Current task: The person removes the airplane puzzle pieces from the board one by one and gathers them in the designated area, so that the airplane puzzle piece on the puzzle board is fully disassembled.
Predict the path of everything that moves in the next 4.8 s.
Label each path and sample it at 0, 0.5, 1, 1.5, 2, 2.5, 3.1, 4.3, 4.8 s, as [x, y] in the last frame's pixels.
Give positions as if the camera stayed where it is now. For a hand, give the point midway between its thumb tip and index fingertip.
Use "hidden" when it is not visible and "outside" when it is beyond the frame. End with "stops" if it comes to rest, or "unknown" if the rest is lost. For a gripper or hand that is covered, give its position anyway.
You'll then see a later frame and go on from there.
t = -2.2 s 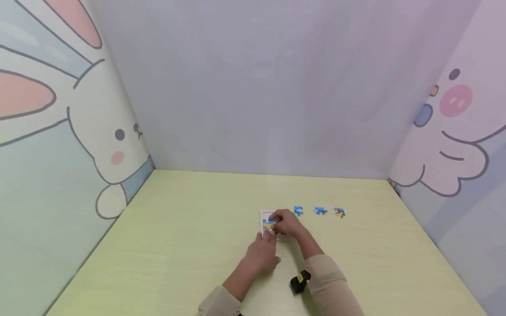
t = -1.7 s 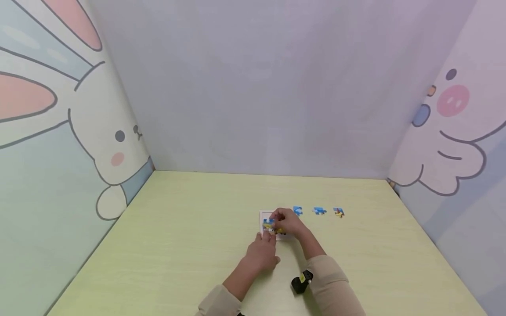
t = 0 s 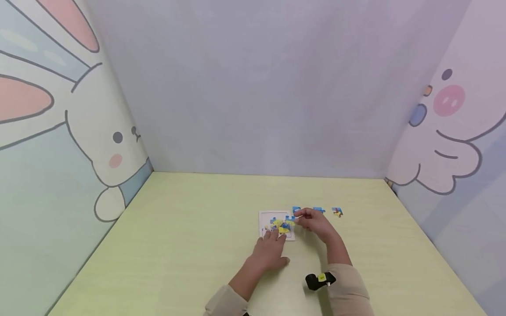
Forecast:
blue and yellow edge puzzle piece: [290, 220] [301, 221] stops
right hand: [297, 221] [308, 222] [306, 224] [305, 224] [304, 222] [297, 221] [283, 222] [278, 224] [278, 218]

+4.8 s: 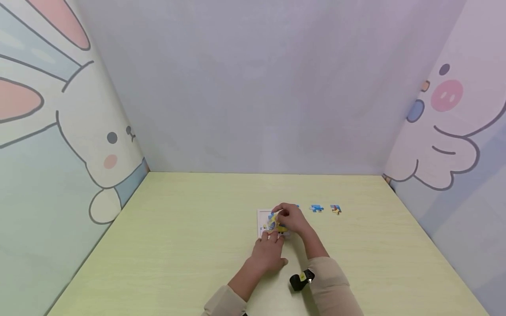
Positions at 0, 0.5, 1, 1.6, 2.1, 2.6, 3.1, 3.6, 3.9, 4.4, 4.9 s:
mostly yellow puzzle piece with blue tabs: [274, 219] [278, 215] [291, 219] [307, 220] [321, 220] [321, 222] [320, 223] [320, 224] [320, 224] hidden hidden
right hand: [276, 217] [281, 214] [294, 219] [313, 221] [328, 222] [327, 223] [327, 222] [324, 220] [317, 218] [306, 218] [295, 221]

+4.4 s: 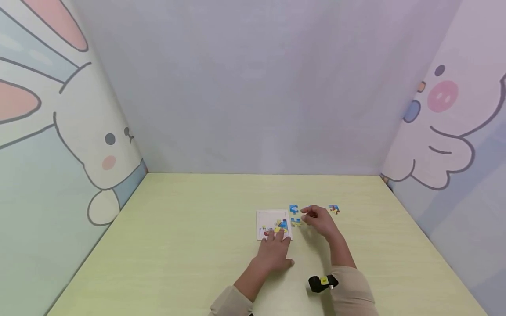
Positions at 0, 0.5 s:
right hand: [304, 218] [294, 221]

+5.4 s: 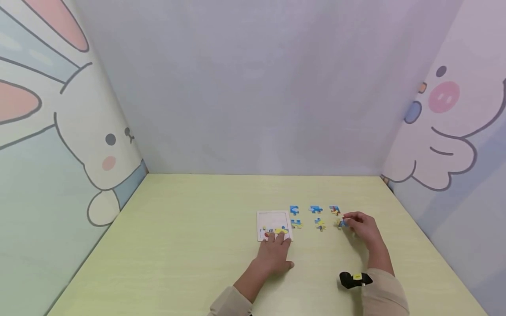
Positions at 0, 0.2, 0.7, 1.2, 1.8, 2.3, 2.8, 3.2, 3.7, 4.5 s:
right hand: [349, 221] [349, 222] [351, 223] [350, 222] [347, 221] [320, 213] [292, 214] [279, 218] [269, 227] [267, 231]

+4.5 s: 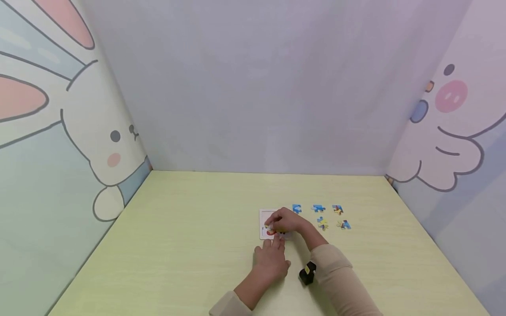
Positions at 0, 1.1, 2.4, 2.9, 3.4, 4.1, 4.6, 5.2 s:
white corner puzzle piece with red patch: [268, 231] [268, 230] [290, 228] [300, 236] stops
right hand: [269, 229] [269, 227] [293, 223] [304, 232] [306, 237] [306, 236] [306, 233] [298, 222]

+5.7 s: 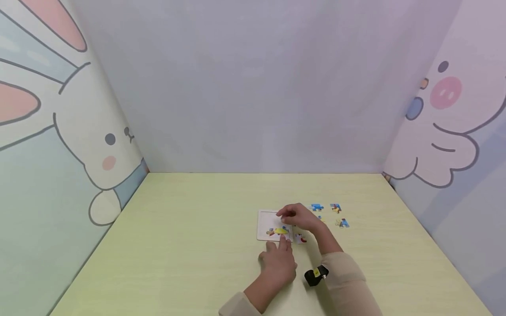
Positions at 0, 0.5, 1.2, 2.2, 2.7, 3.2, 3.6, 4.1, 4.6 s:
white, red and yellow edge puzzle piece: [273, 232] [273, 232] [272, 231] [274, 220] [291, 226] [311, 231] [322, 234] [326, 237] [325, 239]
right hand: [281, 221] [275, 231] [273, 230] [279, 218] [296, 223] [316, 228] [328, 233] [331, 235] [328, 233]

